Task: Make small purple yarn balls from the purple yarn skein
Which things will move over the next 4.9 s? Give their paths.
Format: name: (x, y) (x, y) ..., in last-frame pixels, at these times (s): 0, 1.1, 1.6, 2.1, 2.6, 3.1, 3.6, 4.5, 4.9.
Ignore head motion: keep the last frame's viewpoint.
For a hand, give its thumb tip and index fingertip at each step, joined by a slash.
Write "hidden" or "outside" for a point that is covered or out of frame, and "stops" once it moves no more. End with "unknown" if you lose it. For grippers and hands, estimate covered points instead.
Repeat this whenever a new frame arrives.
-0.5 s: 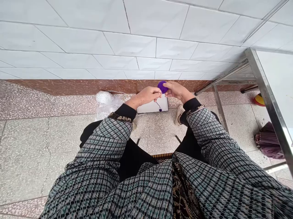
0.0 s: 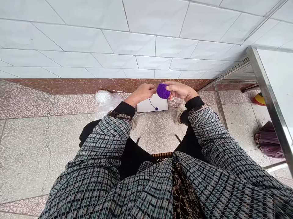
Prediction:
large purple yarn ball: (163, 91) (164, 97) (162, 81) (163, 95) (161, 89) (165, 76) (166, 93) (166, 91) (166, 85)
left hand: (155, 92)/(155, 96) (154, 90)/(155, 94) (160, 96)/(160, 99) (153, 90)/(153, 94) (155, 83)/(155, 86) (160, 90)/(160, 95) (157, 86)/(155, 90) (160, 86)/(158, 90) (155, 88)/(154, 92)
right hand: (160, 88)/(160, 89) (159, 98)/(161, 96) (160, 78)/(163, 80) (160, 97)/(159, 94) (159, 90)/(159, 89) (165, 74)/(166, 76) (163, 94)/(163, 92) (163, 89)/(166, 88) (162, 82)/(163, 83)

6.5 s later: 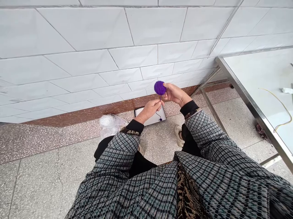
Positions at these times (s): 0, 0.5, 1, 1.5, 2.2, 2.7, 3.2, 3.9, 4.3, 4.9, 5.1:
large purple yarn ball: (160, 88) (161, 97) (162, 106) (159, 91) (159, 105) (158, 90) (161, 103) (161, 105) (159, 91) (160, 102) (159, 93)
left hand: (163, 103)/(163, 107) (157, 104)/(157, 108) (152, 100)/(152, 103) (158, 105)/(159, 109) (151, 101)/(152, 104) (159, 106)/(158, 109) (153, 103)/(153, 105) (152, 102)/(152, 103) (158, 106)/(158, 109) (152, 100)/(151, 103) (157, 104)/(157, 107)
right hand: (158, 85)/(161, 88) (159, 96)/(160, 96) (159, 105)/(159, 103) (158, 87)/(159, 90) (158, 107)/(158, 104) (158, 86)/(160, 89) (159, 104)/(157, 100) (160, 107)/(159, 104) (158, 88)/(159, 91) (158, 103)/(157, 102) (158, 91)/(158, 92)

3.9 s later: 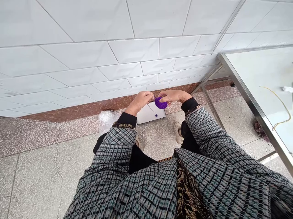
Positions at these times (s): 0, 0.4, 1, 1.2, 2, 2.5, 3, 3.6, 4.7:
large purple yarn ball: (161, 102) (160, 88) (160, 99) (159, 90) (160, 99) (159, 92) (161, 96) (159, 97) (158, 98)
left hand: (152, 99)/(152, 100) (158, 103)/(158, 106) (151, 97)/(151, 100) (157, 101)/(157, 104) (154, 98)/(154, 102) stops
right hand: (160, 104)/(159, 101) (158, 85)/(160, 88) (158, 100)/(157, 99) (158, 87)/(158, 89) (158, 100)/(159, 97) (156, 87)/(157, 89) (157, 96)/(158, 95) (157, 95)/(157, 95) (157, 97)/(154, 94)

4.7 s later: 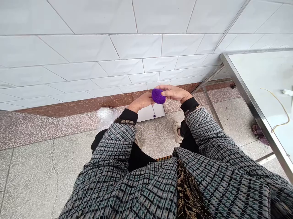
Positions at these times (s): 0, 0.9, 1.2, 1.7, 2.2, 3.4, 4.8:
large purple yarn ball: (158, 96) (161, 87) (160, 101) (161, 85) (160, 101) (160, 101) (160, 86)
right hand: (157, 95)/(155, 92) (158, 84)/(160, 86) (159, 103)/(159, 98) (160, 81)/(162, 83) (158, 101)/(158, 99) (156, 100)/(157, 99) (159, 82)/(161, 85)

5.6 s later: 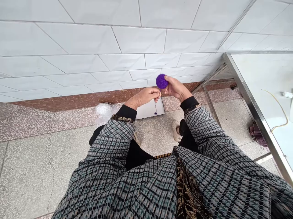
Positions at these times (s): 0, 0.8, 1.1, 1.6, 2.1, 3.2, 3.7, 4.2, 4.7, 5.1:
large purple yarn ball: (162, 81) (162, 77) (168, 82) (162, 101) (168, 79) (166, 76) (165, 103) (162, 84) (163, 92) (167, 92)
small purple yarn skein remnant: (156, 113) (156, 113) (156, 113) (156, 113) (156, 113) (156, 113) (156, 113) (152, 115) (158, 108) (155, 121)
left hand: (158, 95)/(157, 99) (156, 93)/(155, 97) (154, 93)/(153, 98) (149, 90)/(150, 95) (155, 106)/(153, 110) (166, 95)/(165, 99) (157, 99)/(156, 102) (162, 101)/(161, 104) (157, 97)/(158, 101) (158, 97)/(158, 102)
right hand: (158, 76)/(161, 81) (159, 72)/(162, 76) (159, 74)/(160, 80) (160, 103)/(159, 100) (165, 74)/(168, 77) (164, 71)/(167, 75) (164, 106)/(162, 101) (159, 80)/(162, 84) (160, 92)/(163, 89) (161, 88)/(162, 90)

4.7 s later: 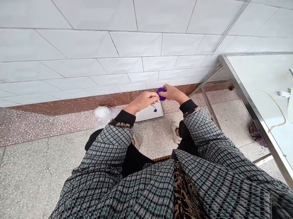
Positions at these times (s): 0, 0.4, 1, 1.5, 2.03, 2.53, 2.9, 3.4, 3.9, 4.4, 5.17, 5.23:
large purple yarn ball: (162, 94) (165, 94) (162, 82) (184, 64) (182, 64) (158, 81) (164, 84) (157, 98) (156, 92) (155, 85) (168, 73) (163, 79)
small purple yarn skein remnant: (155, 110) (153, 123) (155, 108) (145, 114) (138, 119) (170, 119) (166, 125) (139, 128) (159, 120) (150, 117) (145, 109) (142, 110)
left hand: (156, 99)/(156, 103) (157, 100)/(156, 104) (156, 99)/(155, 105) (153, 105)/(153, 108) (140, 109)/(141, 108) (156, 94)/(158, 96) (154, 101)/(154, 106) (149, 102)/(149, 106) (148, 101)/(148, 106) (152, 104)/(151, 110) (147, 107)/(149, 103) (142, 108)/(145, 105)
right hand: (158, 94)/(161, 91) (159, 90)/(160, 93) (160, 77)/(162, 81) (187, 54)/(179, 65) (183, 55)/(175, 65) (156, 76)/(159, 78) (162, 77)/(162, 83) (153, 98)/(155, 95) unknown

